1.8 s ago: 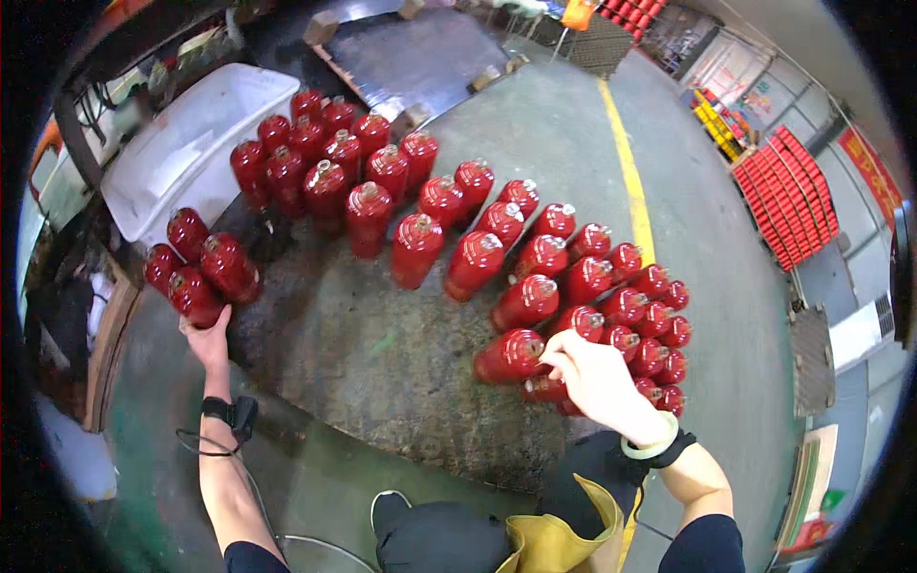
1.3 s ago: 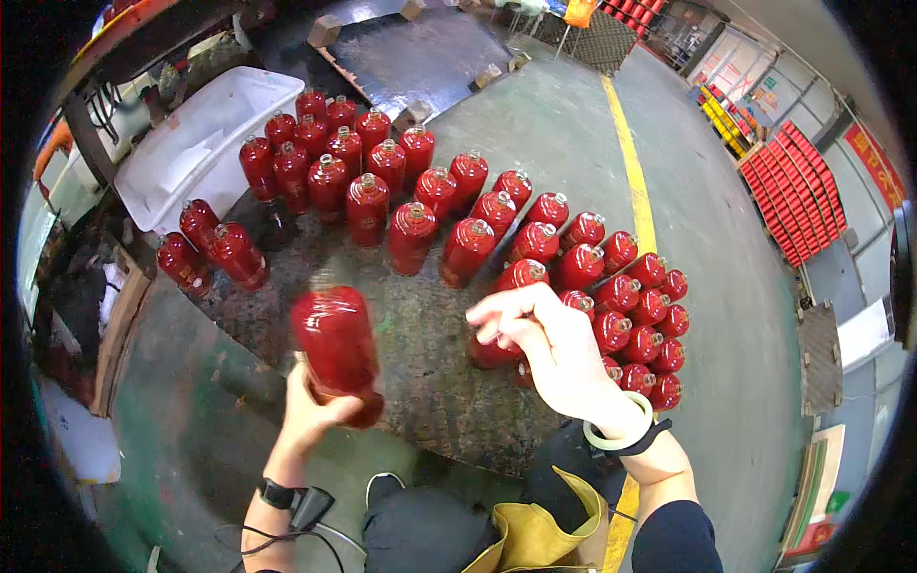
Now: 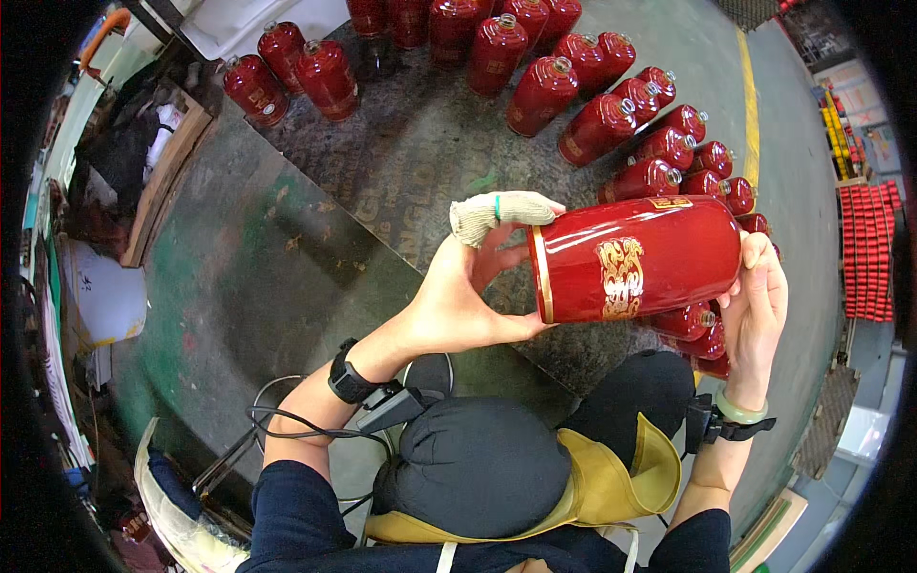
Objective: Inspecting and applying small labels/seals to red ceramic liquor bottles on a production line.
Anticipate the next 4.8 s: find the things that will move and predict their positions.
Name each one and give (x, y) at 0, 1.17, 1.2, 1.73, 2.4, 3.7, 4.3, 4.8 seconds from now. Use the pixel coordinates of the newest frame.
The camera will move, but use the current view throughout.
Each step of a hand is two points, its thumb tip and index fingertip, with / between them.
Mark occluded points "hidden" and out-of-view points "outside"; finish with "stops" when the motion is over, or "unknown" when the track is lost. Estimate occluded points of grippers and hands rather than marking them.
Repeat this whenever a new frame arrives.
red liquor bottle with gold decoration: (638, 259) (616, 248) (615, 249) (608, 245) (608, 259) (591, 242) stops
left hand: (552, 334)/(546, 212) (543, 310)/(522, 185) (542, 307)/(521, 185) (538, 299)/(528, 187) (538, 321)/(541, 213) (541, 318)/(530, 207) (538, 324)/(521, 203) (536, 325)/(521, 207)
right hand: (760, 255)/(745, 263) (763, 263)/(748, 266) (763, 263)/(749, 265) (757, 256)/(733, 250) (758, 249)/(736, 245) (559, 288)/(563, 259) (555, 286)/(558, 261) (562, 295)/(557, 263)

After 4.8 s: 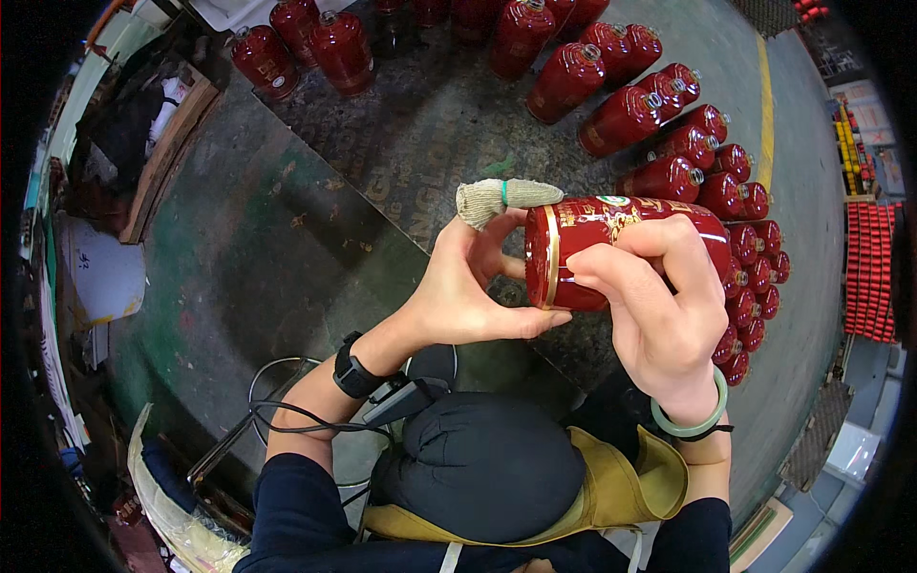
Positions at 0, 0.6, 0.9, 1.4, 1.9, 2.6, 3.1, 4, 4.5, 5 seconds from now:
red liquor bottle with gold decoration: (628, 246) (628, 249) (624, 250) (633, 225) (636, 219) (635, 231) (625, 240) (621, 226) stops
left hand: (557, 321)/(550, 196) (558, 321)/(552, 199) (555, 318)/(540, 185) (550, 286)/(534, 176) (561, 293)/(556, 191) (557, 296)/(557, 174) (550, 293)/(553, 179) (561, 304)/(551, 192) stops
right hand: (591, 293)/(590, 260) (590, 282)/(594, 247) (702, 229)/(707, 221) (763, 247)/(743, 249) (758, 255)/(745, 254) (752, 255)/(734, 248) (745, 256)/(727, 248) (584, 267)/(595, 238) (575, 261)/(587, 233) (573, 259)/(586, 231)

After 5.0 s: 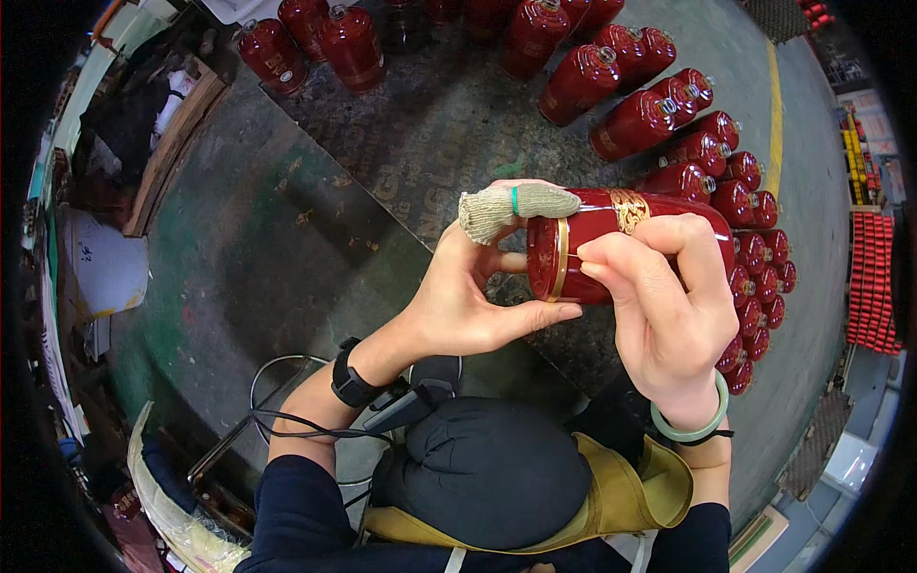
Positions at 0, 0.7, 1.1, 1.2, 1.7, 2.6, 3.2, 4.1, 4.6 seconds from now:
red liquor bottle with gold decoration: (630, 239) (628, 241) (629, 242) (637, 242) (648, 253) (643, 238) (642, 237) (731, 424) hidden
left hand: (573, 311)/(564, 199) (572, 311)/(564, 201) (567, 301)/(554, 182) (567, 300)/(560, 182) (571, 309)/(568, 190) (570, 307)/(560, 169) (575, 291)/(548, 168) (642, 256)/(644, 210) (685, 263)/(664, 244)
right hand: (588, 270)/(603, 243) (588, 268)/(600, 240) (727, 225)/(721, 225) (768, 238)/(752, 232) (782, 265)/(762, 244) (775, 257)/(758, 237) (786, 270)/(776, 250) (739, 442)/(733, 444) (742, 414)/(734, 414)

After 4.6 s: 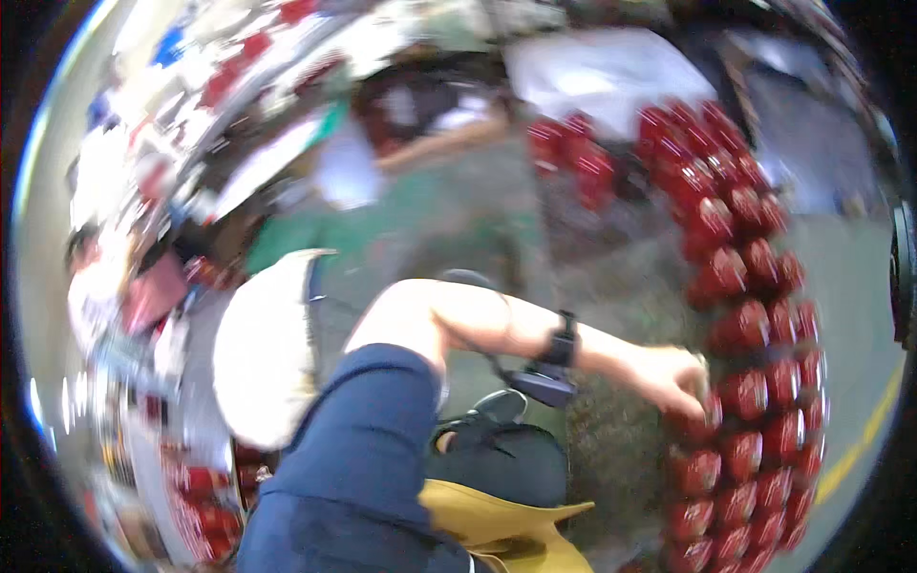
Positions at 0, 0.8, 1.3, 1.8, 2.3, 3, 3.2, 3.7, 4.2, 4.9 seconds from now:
red liquor bottle with gold decoration: (593, 178) (593, 178) (593, 178) (593, 178) (593, 178) (593, 178) (593, 178) (593, 178) (589, 147) (200, 77)
left hand: (695, 421)/(695, 409) outside outside (196, 572)/outside (142, 447)/(161, 470) (109, 378)/(116, 394) (203, 209)/(226, 200) (580, 178)/(581, 132) (585, 149)/(590, 131) outside/(284, 30)

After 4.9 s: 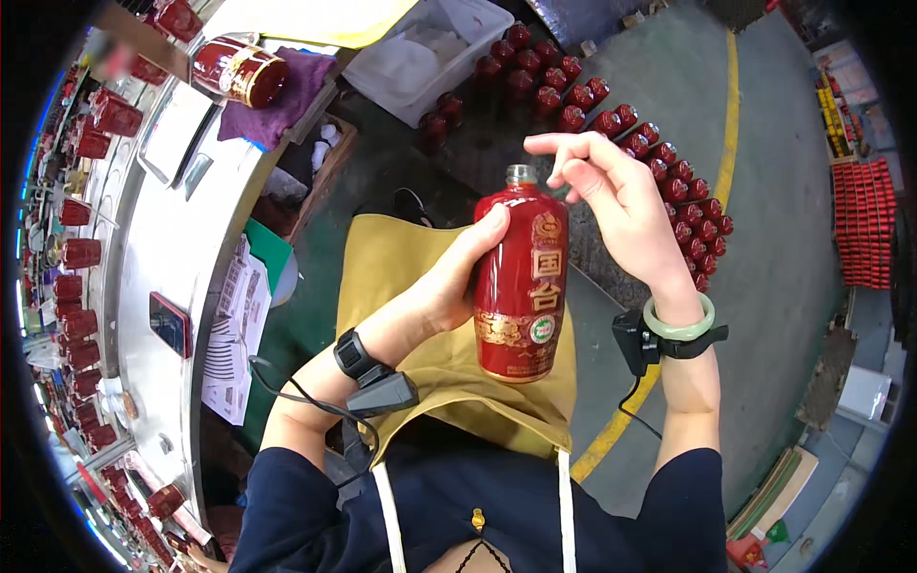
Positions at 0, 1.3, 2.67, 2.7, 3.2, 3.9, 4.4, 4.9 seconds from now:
red liquor bottle with gold decoration: (520, 279) (624, 222) (584, 221) (583, 221) (568, 217) (567, 223) (560, 213) (559, 212)
left hand: (493, 196)/(540, 212) (575, 287)/(573, 202) (543, 261)/(536, 207) (543, 260)/(536, 206) (528, 256)/(520, 200) (527, 262)/(515, 216) (541, 268)/(525, 207) (541, 269)/(525, 208)
right hand: (571, 163)/(561, 173) (721, 225)/(708, 229) (666, 221)/(655, 225) (666, 221)/(655, 225) (662, 214)/(650, 220) (661, 213)/(648, 216) (690, 190)/(682, 192) (540, 233)/(539, 213)

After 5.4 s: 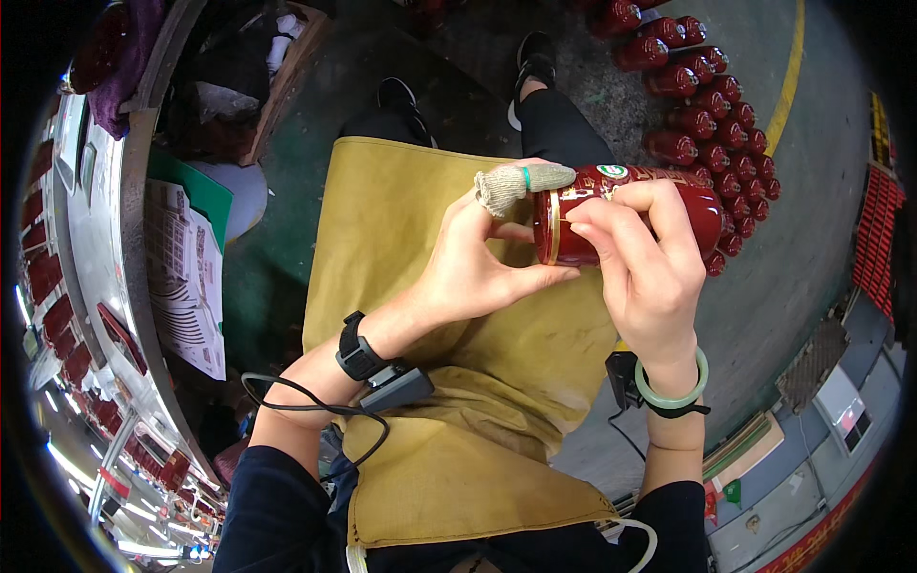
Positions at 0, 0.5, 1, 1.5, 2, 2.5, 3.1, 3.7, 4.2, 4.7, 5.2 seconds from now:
red liquor bottle with gold decoration: (628, 213) (627, 213) (626, 211) (627, 209) (629, 205) (629, 203) (623, 208) (625, 209) (622, 207) (624, 204) (624, 194)
left hand: (569, 276)/(562, 170) (569, 275)/(560, 168) (569, 272)/(559, 169) (569, 268)/(559, 166) (569, 264)/(559, 158) (569, 265)/(559, 156) (569, 273)/(578, 241) (572, 267)/(569, 186) (563, 273)/(560, 159) (568, 268)/(570, 149) (570, 251)/(584, 180)
right hand: (581, 232)/(590, 207) (585, 223)/(591, 207) (581, 233)/(589, 214) (582, 232)/(585, 211) (582, 233)/(584, 209) (589, 229)/(593, 206) (707, 182)/(698, 177) (708, 179)/(699, 174) (707, 182)/(699, 176) (708, 170)/(704, 171) (709, 157)/(704, 158)

